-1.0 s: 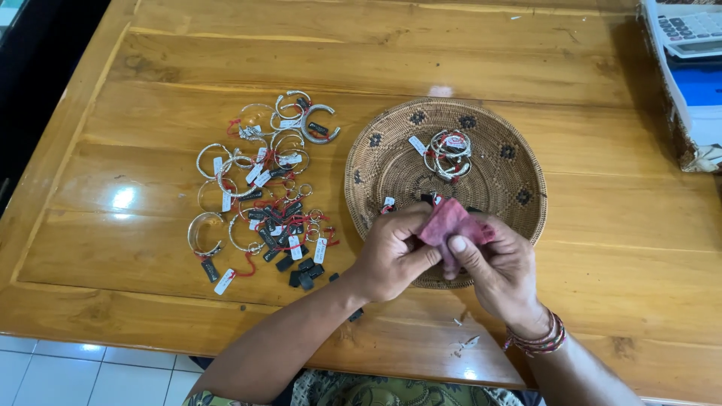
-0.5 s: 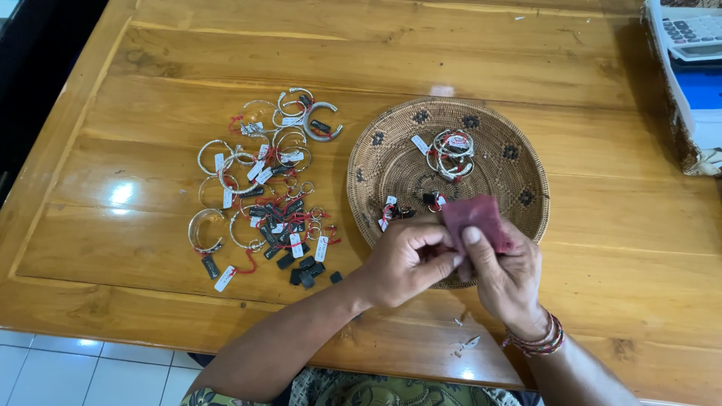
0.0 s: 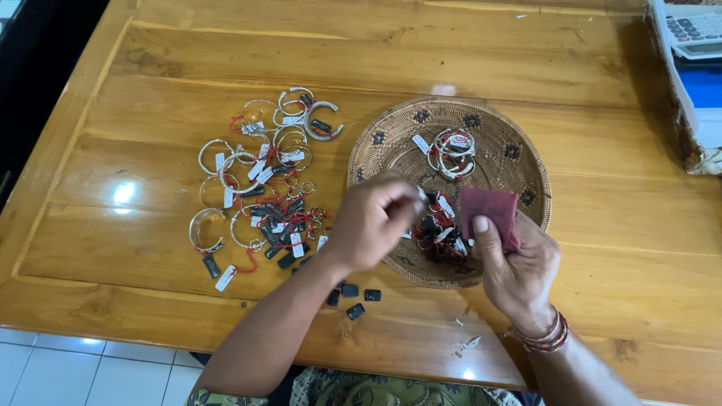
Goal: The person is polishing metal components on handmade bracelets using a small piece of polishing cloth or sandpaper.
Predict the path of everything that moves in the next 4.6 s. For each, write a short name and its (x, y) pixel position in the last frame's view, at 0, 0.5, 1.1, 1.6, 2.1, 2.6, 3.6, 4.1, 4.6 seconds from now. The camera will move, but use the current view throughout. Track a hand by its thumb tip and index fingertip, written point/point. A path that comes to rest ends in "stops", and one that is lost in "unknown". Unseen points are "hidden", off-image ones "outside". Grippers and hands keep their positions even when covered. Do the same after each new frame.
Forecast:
maroon polishing cloth: (490, 214) (487, 215) (479, 213) (477, 203) (504, 194) (508, 190) (496, 199) (492, 197) (496, 188)
small silver ring with white tag: (422, 196) (379, 165) (323, 163) (320, 169) (316, 175) stops
silver cuff bracelet with tag: (455, 150) (455, 150) (455, 150) (455, 150) (455, 150) (468, 150) (427, 135) (423, 124) (456, 135)
bunch of tagged silver bangles: (450, 159) (450, 159) (450, 159) (450, 159) (450, 159) (450, 159) (431, 162) (425, 160) (425, 160)
left hand: (416, 203)/(418, 208) (379, 171)/(378, 171) (321, 170)/(324, 170) (320, 159)/(326, 157) (399, 210)/(402, 212) (432, 152)/(461, 152) (420, 141)/(420, 138) (417, 139)/(415, 136) (444, 143)/(455, 146)
right hand: (485, 218)/(477, 246) (485, 215)/(475, 233) (479, 215)/(472, 233) (475, 209)/(478, 211) (507, 191)/(508, 181) (508, 189)/(513, 180) (494, 197)/(497, 192) (496, 201)/(495, 195) (505, 196)/(501, 190)

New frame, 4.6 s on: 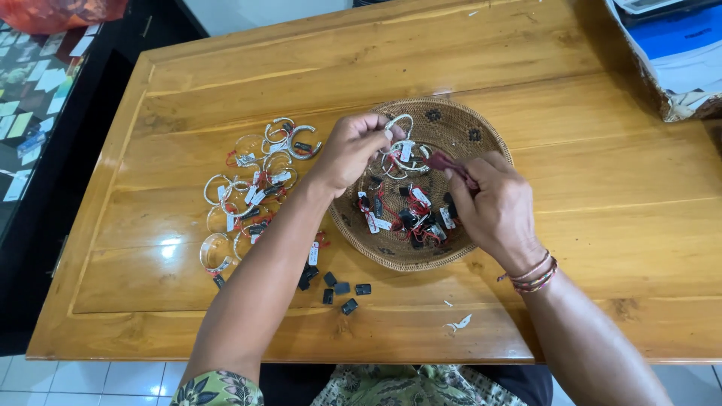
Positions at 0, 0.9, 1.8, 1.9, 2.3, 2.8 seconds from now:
maroon polishing cloth: (449, 167) (428, 171) (415, 176) (413, 176) (434, 168) (416, 204)
silver cuff bracelet with tag: (398, 126) (406, 190) (408, 206) (406, 205) (389, 195) (389, 200)
left hand: (392, 136)/(403, 136) (411, 198)/(417, 204) (388, 216)/(397, 221) (384, 216)/(391, 220) (375, 208)/(386, 215) (386, 207)/(398, 219)
right hand: (457, 172)/(454, 168) (415, 168)/(408, 179) (407, 149)/(405, 173) (406, 153)/(404, 177) (446, 138)/(439, 177) (430, 187)/(431, 207)

